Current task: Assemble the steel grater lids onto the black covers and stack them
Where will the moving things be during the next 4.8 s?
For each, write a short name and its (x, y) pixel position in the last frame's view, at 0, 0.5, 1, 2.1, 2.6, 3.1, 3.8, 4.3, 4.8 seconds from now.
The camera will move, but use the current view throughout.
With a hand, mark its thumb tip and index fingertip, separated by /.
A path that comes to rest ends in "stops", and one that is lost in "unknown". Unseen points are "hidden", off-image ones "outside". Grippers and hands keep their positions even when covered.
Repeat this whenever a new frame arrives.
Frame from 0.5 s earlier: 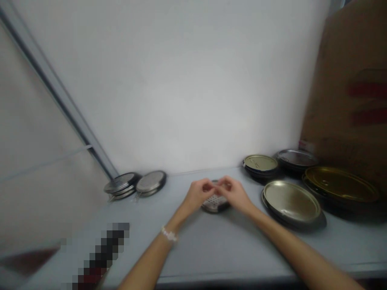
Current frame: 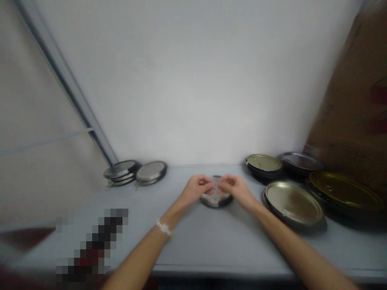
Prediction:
left hand: (216, 185)/(213, 186) (218, 197)/(217, 195) (219, 191)/(217, 190) (217, 190)/(214, 190) (215, 192)/(210, 189) (215, 194)/(218, 190) (218, 190)/(216, 189) (220, 191)/(216, 189) (218, 188)/(213, 186)
right hand: (217, 183)/(219, 184) (215, 204)/(213, 207) (213, 197)/(215, 203) (215, 193)/(212, 197) (220, 191)/(221, 199) stops

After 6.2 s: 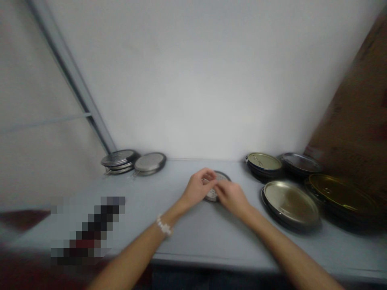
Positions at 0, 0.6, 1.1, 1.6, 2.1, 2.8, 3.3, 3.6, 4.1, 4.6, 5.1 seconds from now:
steel grater lid assembled with black cover: (215, 185) (215, 185) (217, 186) (215, 176) (215, 190) (213, 194) (212, 190) (213, 189) (213, 189) (213, 187) (214, 186)
left hand: (218, 181)/(217, 178) (217, 181)/(218, 181) (218, 213)/(218, 183) (212, 171)/(212, 177) (205, 179)/(203, 182) (207, 186)/(209, 180) (218, 193)/(220, 195) (215, 201)/(217, 204) (213, 200)/(218, 204) (216, 202)/(218, 207) (219, 204)/(225, 200)
right hand: (215, 186)/(213, 190) (214, 185)/(210, 181) (228, 171)/(228, 182) (236, 164)/(227, 166) (228, 170)/(225, 180) (223, 187)/(220, 193) (218, 197)/(215, 198) (222, 200)/(216, 203) (223, 203)/(216, 206) (225, 202)/(219, 207) (223, 199)/(222, 201)

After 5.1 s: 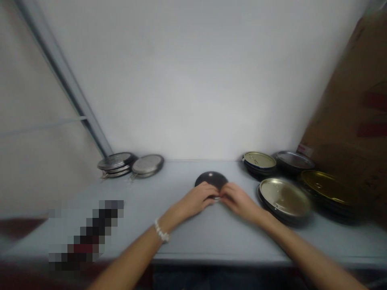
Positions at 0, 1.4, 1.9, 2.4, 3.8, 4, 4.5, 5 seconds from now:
steel grater lid assembled with black cover: (212, 185) (182, 163) (146, 162) stops
round gold metal plate: (285, 197) (285, 197) (285, 197) (285, 197) (245, 186) (234, 182) (229, 181) (223, 180)
perforated steel grater lid: hidden hidden hidden hidden (226, 181) (218, 181) (201, 183) (193, 182)
left hand: (216, 203)/(222, 199) (173, 163)/(169, 162) (132, 158)/(133, 159) unknown
right hand: (221, 198)/(220, 199) (216, 193)/(208, 195) (218, 192)/(212, 194) (216, 200)/(209, 200) (207, 223)/(209, 225) (211, 210)/(211, 213) (232, 191)/(229, 193) (225, 190)/(226, 193)

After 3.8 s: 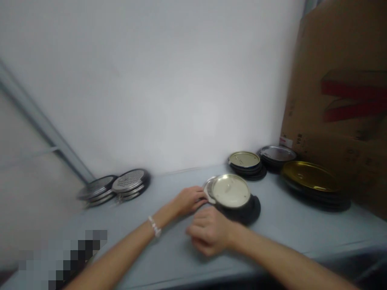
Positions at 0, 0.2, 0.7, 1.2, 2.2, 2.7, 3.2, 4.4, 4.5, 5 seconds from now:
round gold metal plate: (232, 191) (221, 188) (214, 189) (209, 189) (202, 202) (202, 208) (190, 201) (214, 177) (216, 176) (189, 203)
perforated steel grater lid: (212, 189) (204, 190) (187, 195) (180, 196) (172, 197) (166, 198) (166, 198) (167, 200) (166, 201) (163, 203)
thin perforated steel disc: hidden hidden (189, 193) (184, 194) (176, 196) hidden hidden (173, 198) stops
left hand: (208, 202)/(209, 202) (199, 201)/(201, 203) (171, 200)/(176, 203) (181, 189)/(174, 192) (168, 192)/(167, 187) (187, 199)/(185, 201) unknown
right hand: (193, 241)/(196, 242) (197, 224)/(196, 228) (218, 199)/(216, 202) (213, 199)/(215, 202) (205, 197)/(204, 192) (206, 196)/(205, 195) (191, 222)/(194, 215) (220, 166)/(221, 170) (223, 166)/(223, 168) (195, 216)/(194, 219)

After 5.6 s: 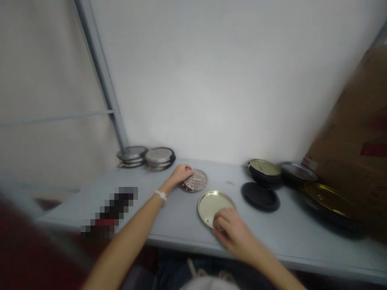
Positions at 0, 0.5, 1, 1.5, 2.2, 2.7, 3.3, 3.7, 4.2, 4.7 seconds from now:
round gold metal plate: (216, 209) (215, 211) (215, 211) (215, 211) (215, 211) (218, 211) (218, 217) (216, 218) stops
perforated steel grater lid: (193, 180) (193, 180) (193, 180) (193, 180) (196, 180) (204, 166) (221, 202) (216, 209) stops
thin perforated steel disc: (193, 180) (205, 192) (215, 212) (214, 211) (214, 211) (216, 211) hidden hidden hidden hidden
left hand: (194, 172)/(191, 170) (206, 179)/(209, 173) (217, 193)/(219, 194) (211, 190)/(213, 193) (204, 183)/(202, 184) (203, 166)/(200, 170) (214, 185)/(207, 194) (209, 187)/(208, 189) (216, 195)/(209, 193) (216, 200)/(213, 193)
right hand: (214, 230)/(215, 234) (237, 203)/(236, 200) (224, 213)/(223, 211) (218, 219)/(218, 212) (217, 222)/(218, 209) (228, 208)/(230, 198) (224, 223)/(237, 194) (222, 233)/(230, 201) (222, 232)/(230, 202) (221, 234)/(227, 203)

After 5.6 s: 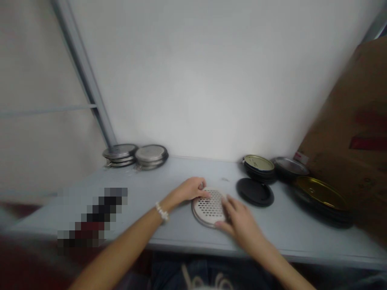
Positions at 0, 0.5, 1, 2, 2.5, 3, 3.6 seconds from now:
round gold metal plate: (210, 212) (201, 193) (202, 192) (212, 198) (214, 203) (217, 206) hidden
perforated steel grater lid: (210, 207) (201, 188) (202, 187) (212, 193) (214, 198) (218, 202) hidden
round black cover: (255, 192) (255, 192) (254, 192) (224, 201) (223, 204) (222, 208) (205, 187)
left hand: (210, 196)/(205, 190) (198, 178)/(196, 176) (200, 177)/(192, 181) (207, 181)/(202, 184) (209, 188)/(208, 184) (215, 194)/(214, 195) (203, 171)/(200, 176)
right hand: (217, 222)/(221, 200) (211, 185)/(213, 179) (261, 188)/(264, 188) (229, 218)/(231, 193) (229, 221)/(232, 193) (227, 223)/(231, 196) (215, 176)/(216, 177)

